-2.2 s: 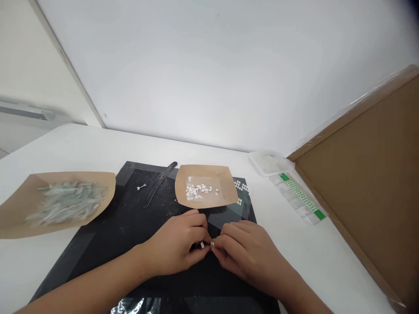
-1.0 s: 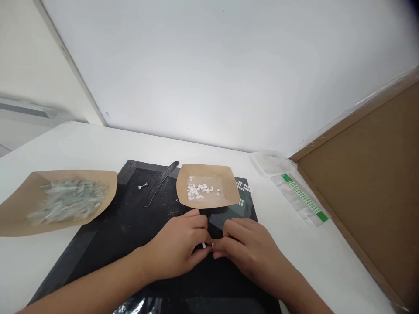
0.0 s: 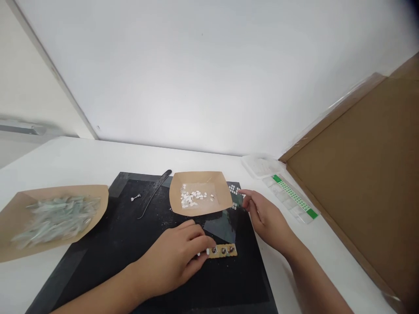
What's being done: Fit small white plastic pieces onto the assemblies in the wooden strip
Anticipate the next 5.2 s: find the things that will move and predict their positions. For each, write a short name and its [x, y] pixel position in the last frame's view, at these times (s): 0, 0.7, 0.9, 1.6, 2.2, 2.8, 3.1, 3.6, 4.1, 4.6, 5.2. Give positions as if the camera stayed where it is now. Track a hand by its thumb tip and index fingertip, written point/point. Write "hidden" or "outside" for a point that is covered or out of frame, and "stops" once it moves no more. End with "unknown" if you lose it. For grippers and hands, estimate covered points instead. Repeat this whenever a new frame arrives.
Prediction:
small white plastic piece: hidden hidden hidden hidden [233, 221] hidden hidden hidden hidden hidden [228, 249]
left hand: [204, 253]/[212, 251] [208, 251]/[205, 259] [208, 251]/[206, 257] [209, 259]/[212, 253] [218, 258]/[219, 247] [215, 250]/[219, 253] [217, 250]/[214, 260] [213, 249]/[217, 249] [218, 252]/[219, 250] [222, 255]/[223, 249] [223, 252]/[223, 253]
right hand: [250, 202]/[239, 193] [236, 209]/[235, 207] [237, 207]/[237, 210] [242, 204]/[242, 208] [236, 218]/[237, 224] [230, 233]/[232, 238] [230, 233]/[232, 239] [233, 236]/[233, 241] [234, 236]/[235, 240] [235, 236]/[236, 239] [234, 242]/[235, 246]

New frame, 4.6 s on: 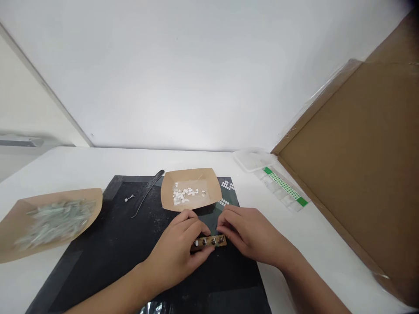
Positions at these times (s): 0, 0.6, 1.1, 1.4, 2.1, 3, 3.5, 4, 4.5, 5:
right hand: [222, 226]/[223, 229] [221, 232]/[222, 236] [219, 233]/[220, 238] [219, 234]/[220, 238] [216, 234]/[218, 239] [216, 234]/[217, 239] [216, 234]/[216, 238] [216, 236]/[217, 240] [217, 239]/[217, 244] [216, 241]/[217, 246]

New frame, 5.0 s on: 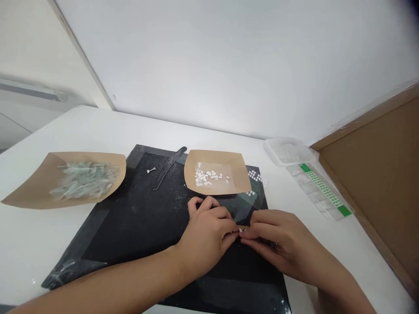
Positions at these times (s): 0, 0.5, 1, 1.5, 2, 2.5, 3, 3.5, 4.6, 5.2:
right hand: [246, 236]/[245, 241] [257, 204]/[255, 206] [254, 196]/[255, 195] [252, 194]/[254, 198] [254, 192]/[256, 199] [263, 196]/[261, 199] [261, 228]/[260, 232] [261, 236]/[261, 240] [258, 235]/[257, 239] [259, 236]/[256, 237]

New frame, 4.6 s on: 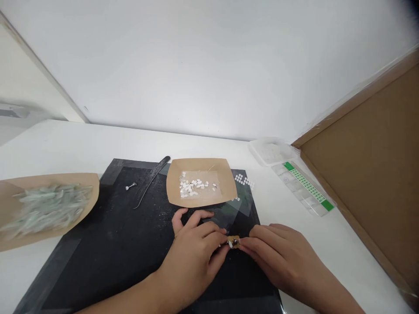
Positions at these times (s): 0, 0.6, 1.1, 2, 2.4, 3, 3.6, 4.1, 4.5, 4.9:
wooden strip with holes: [230, 242] [230, 242] [231, 243] [228, 246] [227, 246] [226, 245] [220, 251] [220, 250] [224, 248] [224, 251]
left hand: [224, 242]/[231, 244] [224, 242]/[231, 245] [227, 243]/[232, 245] [227, 246]/[231, 249] [226, 246]/[230, 250] [226, 247]/[229, 250] [233, 261]/[226, 243] [223, 251]/[222, 248] [224, 247]/[224, 251] [229, 250]/[231, 251]
right hand: [246, 245]/[245, 249] [246, 246]/[244, 248] [247, 244]/[248, 243] [239, 242]/[246, 247] [239, 241]/[248, 250] [239, 241]/[249, 251] [243, 224]/[253, 237] [251, 223]/[237, 215] [231, 253]/[225, 235] [230, 252]/[228, 237]

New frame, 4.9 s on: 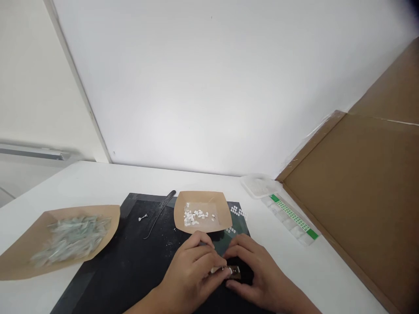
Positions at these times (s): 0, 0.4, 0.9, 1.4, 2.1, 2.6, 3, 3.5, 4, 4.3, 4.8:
small metal pin assembly: [223, 269] [209, 237] [222, 243] [226, 247] [228, 256] [227, 256] [227, 257] [225, 257] [223, 257] [223, 255] [225, 253]
left hand: [227, 268]/[229, 267] [207, 232]/[204, 237] [215, 247]/[219, 245] [217, 252]/[225, 248] [219, 262]/[226, 275] [220, 261]/[223, 276] [221, 269]/[224, 268] [218, 262]/[223, 273] [217, 256]/[217, 269] [215, 251]/[217, 263] [213, 244]/[216, 254]
right hand: [229, 278]/[226, 262] [224, 248]/[220, 231] [218, 250]/[219, 249] [220, 264]/[225, 258] [222, 273]/[222, 261] [224, 262]/[225, 256] [225, 260]/[225, 256] [226, 258]/[225, 260] [228, 263]/[225, 259] [231, 258]/[225, 259] [225, 257]/[227, 258]

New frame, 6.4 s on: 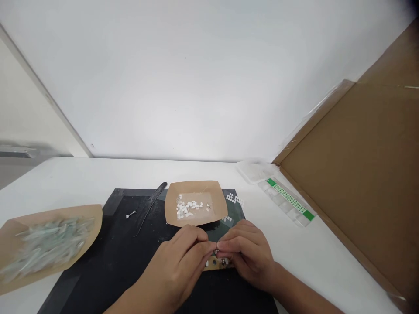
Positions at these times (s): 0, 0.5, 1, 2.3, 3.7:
left hand: [204, 253]/[216, 247] [203, 250]/[214, 251] [191, 229]/[201, 219] [207, 245]/[210, 252] [173, 202]/[175, 202]

